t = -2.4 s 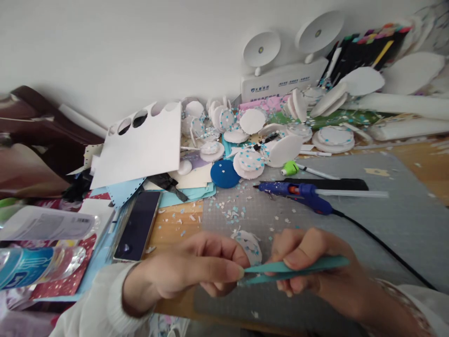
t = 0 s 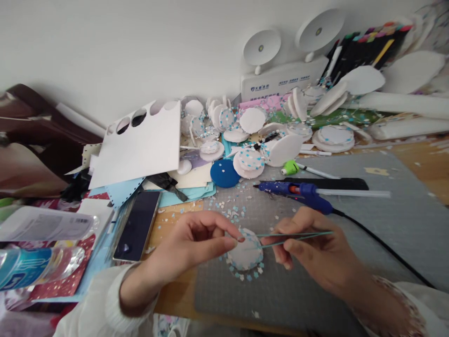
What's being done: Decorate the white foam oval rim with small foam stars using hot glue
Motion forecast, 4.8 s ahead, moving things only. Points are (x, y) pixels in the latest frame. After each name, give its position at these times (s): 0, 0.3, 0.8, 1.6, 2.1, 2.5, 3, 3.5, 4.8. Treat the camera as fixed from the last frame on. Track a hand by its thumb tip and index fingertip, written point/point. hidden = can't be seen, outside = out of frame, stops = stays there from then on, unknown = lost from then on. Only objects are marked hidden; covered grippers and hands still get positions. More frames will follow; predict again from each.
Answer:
teal tweezers: (289, 238) (287, 235) (287, 240) (279, 229) (265, 243) (301, 225) (302, 220) (310, 217) (285, 238)
white foam oval with star rim: (246, 253) (246, 253) (246, 253) (246, 253) (246, 253) (246, 253) (246, 253) (226, 242) (251, 254)
left hand: (239, 241)/(240, 241) (242, 235)/(240, 236) (242, 231)/(237, 232) (236, 232)/(235, 233) (215, 206)/(221, 212) (188, 199)/(185, 222) (241, 281)/(242, 219) (235, 271)/(233, 221) (253, 261)/(245, 250)
right hand: (284, 243)/(287, 237) (283, 240)/(283, 234) (272, 248)/(269, 236) (291, 228)/(280, 221) (257, 245)/(254, 249) (303, 221)/(294, 223) (305, 215)/(295, 217) (313, 213)/(305, 212) (284, 241)/(277, 239)

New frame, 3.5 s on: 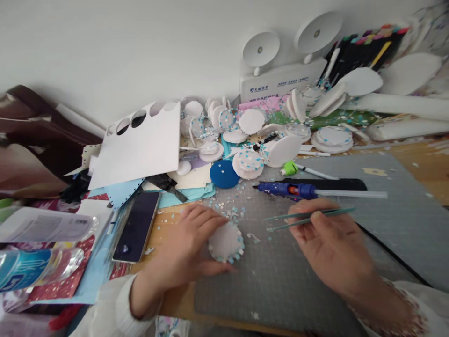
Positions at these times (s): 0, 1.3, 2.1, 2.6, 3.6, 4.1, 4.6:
teal tweezers: (309, 217) (284, 238) (285, 253) (285, 265) (298, 214) (281, 225) (273, 227)
white foam oval with star rim: (225, 242) (251, 255) (251, 255) (251, 255) (251, 255) (249, 250) (244, 254)
left hand: (235, 271)/(233, 222) (252, 261)/(245, 250) (249, 271)/(238, 269) (249, 287)/(232, 285) (204, 210)/(202, 212) (240, 252)/(244, 241) (234, 236)/(238, 239)
right hand: (312, 213)/(304, 212) (283, 241)/(276, 240) (285, 264)/(275, 256) (281, 278)/(273, 268) (288, 213)/(283, 210) (266, 224)/(264, 223) (260, 225)/(257, 226)

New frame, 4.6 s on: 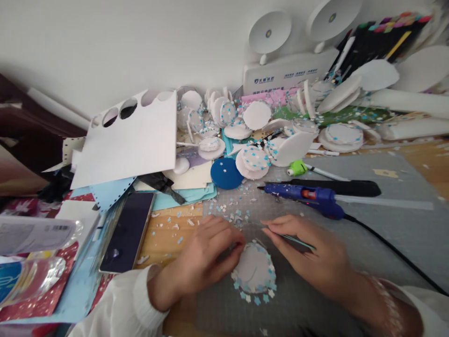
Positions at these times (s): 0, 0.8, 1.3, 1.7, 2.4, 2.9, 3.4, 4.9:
teal tweezers: (284, 236) (280, 233) (291, 233) (285, 234) (283, 235) (292, 237) (282, 238) (284, 223)
left hand: (240, 246)/(245, 248) (229, 224)/(233, 227) (231, 226)/(234, 227) (228, 224)/(233, 224) (229, 225)/(234, 224) (229, 225)/(234, 225) (229, 224)/(234, 225) (231, 230)/(238, 225)
right hand: (269, 232)/(267, 235) (266, 230)/(267, 232) (275, 230)/(276, 233) (272, 233)/(274, 233) (273, 234)/(273, 235) (277, 233)/(277, 237) (271, 234)/(270, 241) (267, 218)/(270, 223)

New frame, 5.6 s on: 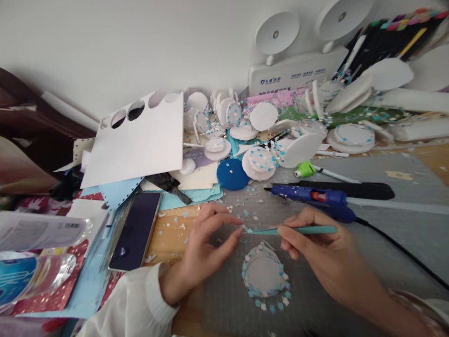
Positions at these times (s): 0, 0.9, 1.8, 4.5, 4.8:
teal tweezers: (291, 230) (293, 234) (310, 231) (231, 265) (231, 266)
blue hot glue gun: (314, 197) (314, 197) (314, 197) hidden (316, 220)
left hand: (239, 229)/(242, 225) (243, 235)/(247, 237) (241, 230)/(244, 237) (251, 246)/(222, 261) (251, 245)/(222, 260)
right hand: (279, 229)/(291, 236) (279, 233)/(292, 244) (295, 231)/(305, 240) unknown

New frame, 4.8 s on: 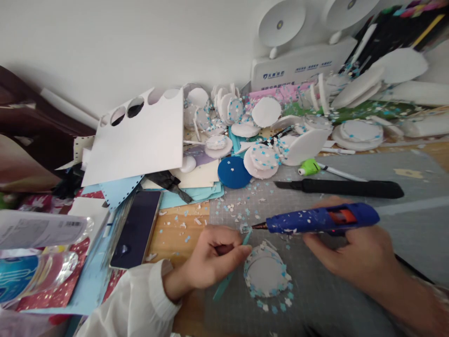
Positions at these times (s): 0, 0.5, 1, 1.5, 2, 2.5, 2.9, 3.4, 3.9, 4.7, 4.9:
teal tweezers: (232, 266) (232, 268) (254, 279) (342, 301) (339, 238) (321, 240) (320, 237) (318, 232) (329, 240) (334, 249) (334, 251)
blue hot glue gun: (321, 220) (328, 198) stops
small blue foam star: (249, 228) (241, 221) (251, 228) (263, 236) (277, 246) (276, 253) (276, 252) (276, 252) hidden hidden hidden
left hand: (253, 245)/(222, 260) (245, 238)/(243, 261) (244, 229)/(255, 246) (279, 241)/(270, 278) (258, 263)/(263, 255) (256, 254)/(259, 255) (256, 253)/(261, 256) (256, 253)/(259, 255) (256, 254)/(261, 256) stops
right hand: (308, 222)/(312, 214) (326, 210)/(330, 200) unknown

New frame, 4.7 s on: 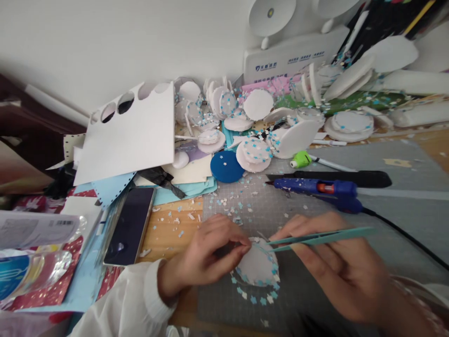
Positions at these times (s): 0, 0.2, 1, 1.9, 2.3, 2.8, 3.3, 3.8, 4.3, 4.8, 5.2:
teal tweezers: (319, 238) (319, 240) (315, 228) (345, 280) (288, 290) (314, 316) (313, 319) (302, 283) (281, 269) (283, 279) (287, 283)
white foam oval with star rim: (257, 265) (256, 263) (256, 258) (254, 252) (250, 250) (259, 267) (256, 270) (250, 255) (247, 263) stops
left hand: (244, 248)/(251, 251) (245, 247)/(251, 250) (245, 244)/(249, 244) (256, 292)/(258, 233) (258, 292)/(257, 237) (260, 327)/(264, 236) (265, 329)/(267, 237) (267, 300)/(259, 237) (271, 294)/(262, 243) (270, 288)/(262, 247) (268, 291)/(263, 249)
right hand: (297, 247)/(290, 245) (295, 248)/(288, 246) (294, 234)/(290, 234) (310, 255)/(294, 261) (276, 277)/(256, 271) (281, 279)/(262, 282) (287, 279)/(262, 283) (279, 264)/(266, 260) (272, 262)/(258, 263) stops

